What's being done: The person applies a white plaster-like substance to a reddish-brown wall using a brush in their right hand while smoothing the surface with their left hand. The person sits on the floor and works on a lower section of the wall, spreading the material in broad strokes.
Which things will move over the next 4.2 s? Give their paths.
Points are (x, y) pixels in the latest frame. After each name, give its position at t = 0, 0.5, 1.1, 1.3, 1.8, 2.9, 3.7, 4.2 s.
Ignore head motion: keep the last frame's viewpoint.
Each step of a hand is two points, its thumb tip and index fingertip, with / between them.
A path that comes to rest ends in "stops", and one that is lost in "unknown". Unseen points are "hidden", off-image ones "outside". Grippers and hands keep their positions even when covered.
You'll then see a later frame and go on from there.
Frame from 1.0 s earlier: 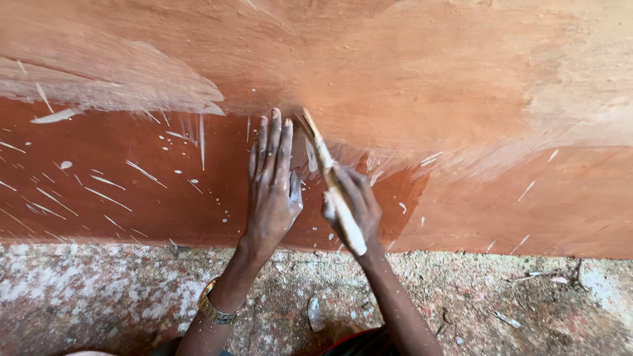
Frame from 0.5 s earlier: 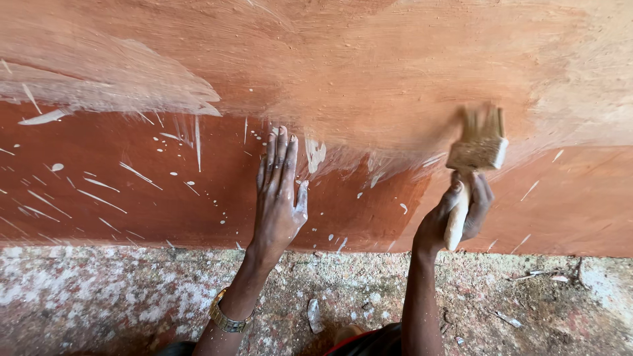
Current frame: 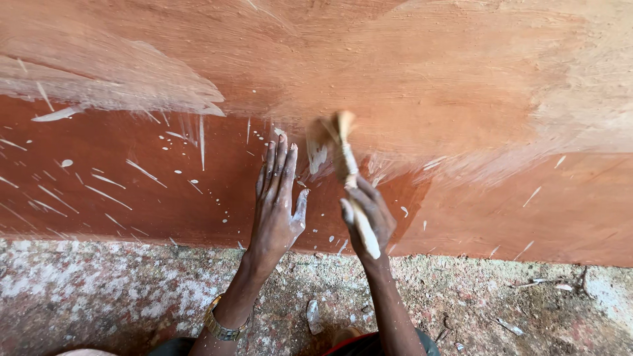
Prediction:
wide paintbrush with white-coated handle: (350, 178) (498, 181) (418, 175) (503, 181) (351, 186) (434, 175) (358, 178) (447, 174)
right hand: (344, 201)/(353, 190) (486, 196)/(504, 189) (409, 194)/(421, 178) (485, 194)/(502, 190) (344, 210)/(353, 201) (425, 196)/(428, 182) (350, 204)/(357, 191) (436, 201)/(452, 179)

